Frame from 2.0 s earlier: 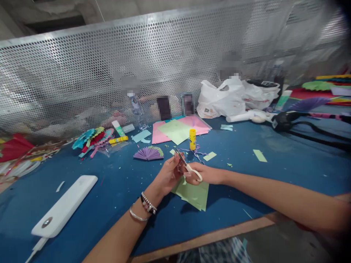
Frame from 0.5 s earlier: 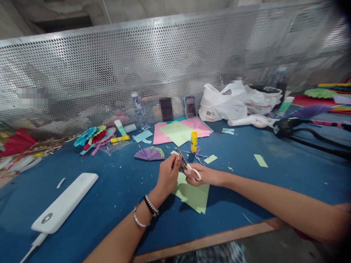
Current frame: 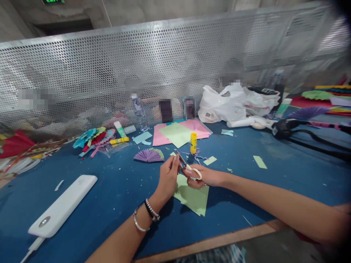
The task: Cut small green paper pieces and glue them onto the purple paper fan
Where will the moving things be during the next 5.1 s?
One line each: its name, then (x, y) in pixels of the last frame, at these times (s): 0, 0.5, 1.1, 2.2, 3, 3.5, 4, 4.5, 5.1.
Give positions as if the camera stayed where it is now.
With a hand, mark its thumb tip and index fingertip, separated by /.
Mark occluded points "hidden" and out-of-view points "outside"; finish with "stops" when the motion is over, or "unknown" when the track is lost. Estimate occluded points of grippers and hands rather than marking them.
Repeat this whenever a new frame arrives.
white-handled scissors: (189, 168) (188, 169) (188, 170) (188, 175) stops
left hand: (179, 157)/(179, 169) (177, 158)/(177, 168) (176, 159)/(176, 168) (174, 158)/(172, 168) (173, 157)/(172, 169) (170, 154)/(171, 164) (173, 156)/(173, 167) (177, 159)/(176, 169) (175, 160)/(176, 169)
right hand: (187, 171)/(192, 178) (188, 171)/(193, 178) (185, 176)/(192, 181) (185, 189)/(188, 186) (185, 188)/(188, 189) (184, 189)/(186, 186) (183, 184)/(186, 184) stops

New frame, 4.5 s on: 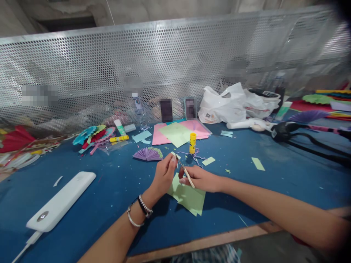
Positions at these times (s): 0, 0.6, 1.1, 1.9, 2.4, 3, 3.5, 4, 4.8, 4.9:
white-handled scissors: (185, 172) (186, 173) (186, 175) (186, 177) (185, 179) (188, 175) (181, 164) (187, 174) stops
small green paper piece: (174, 155) (174, 156) (174, 159) (176, 163) (176, 164) (174, 163) (164, 155) (168, 157) (181, 163) (181, 164)
left hand: (175, 158)/(174, 168) (173, 159)/(174, 168) (173, 162)/(175, 168) (175, 165)/(176, 172) (175, 169)/(178, 174) (173, 167)/(174, 174) (164, 156)/(166, 164) (169, 158)/(169, 165) (179, 165)/(178, 169) (179, 166)/(179, 170)
right hand: (180, 181)/(183, 181) (181, 183)/(184, 182) (185, 182)/(184, 181) (185, 184)/(185, 184) (186, 187)/(184, 185) (187, 180)/(184, 177) (186, 170)/(181, 157) (191, 165)/(185, 156) (185, 165)/(185, 168) (185, 166)/(186, 169)

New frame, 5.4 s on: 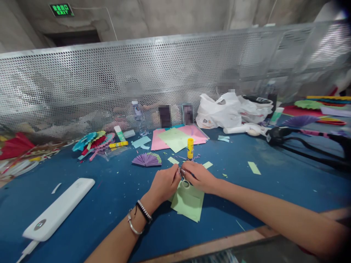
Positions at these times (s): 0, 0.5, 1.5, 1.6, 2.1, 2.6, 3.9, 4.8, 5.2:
left hand: (178, 172)/(178, 176) (179, 174)/(178, 178) (179, 173)/(178, 179) (180, 173)/(181, 180) (180, 170)/(179, 181) (181, 170)/(180, 183) (182, 170)/(183, 185) stops

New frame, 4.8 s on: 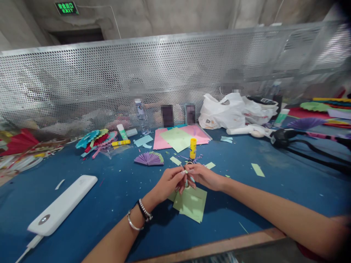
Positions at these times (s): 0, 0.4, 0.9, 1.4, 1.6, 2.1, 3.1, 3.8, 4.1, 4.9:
left hand: (186, 171)/(187, 183) (186, 172)/(186, 183) (186, 172)/(185, 184) (182, 174)/(182, 182) (182, 174)/(181, 182) (182, 173)/(181, 180) (185, 177)/(182, 173) (184, 177)/(182, 174) (184, 176)/(182, 174) (184, 176)/(181, 179)
right hand: (188, 172)/(191, 176) (188, 171)/(191, 176) (187, 172)/(191, 178) (185, 170)/(186, 178) (185, 172)/(188, 178) (185, 174)/(187, 178) (183, 171)/(181, 176) (184, 171)/(181, 177) (184, 172)/(181, 177) (184, 171)/(184, 177)

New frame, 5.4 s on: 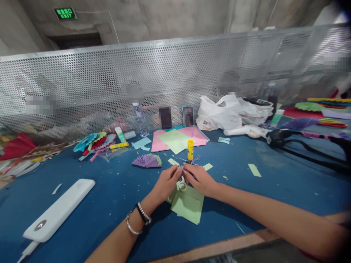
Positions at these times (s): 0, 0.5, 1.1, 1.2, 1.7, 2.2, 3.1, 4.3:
left hand: (182, 168)/(179, 179) (181, 166)/(182, 167) (179, 166)/(181, 169) (178, 165)/(181, 169) (178, 164)/(183, 168) (183, 168)/(183, 169) (182, 167)/(183, 168) (179, 170)/(179, 168)
right hand: (185, 173)/(187, 179) (185, 170)/(186, 177) (185, 170)/(182, 169) (186, 170)/(182, 169) (184, 166)/(184, 165) (185, 160)/(183, 167) (185, 162)/(184, 167) (188, 169)/(182, 167)

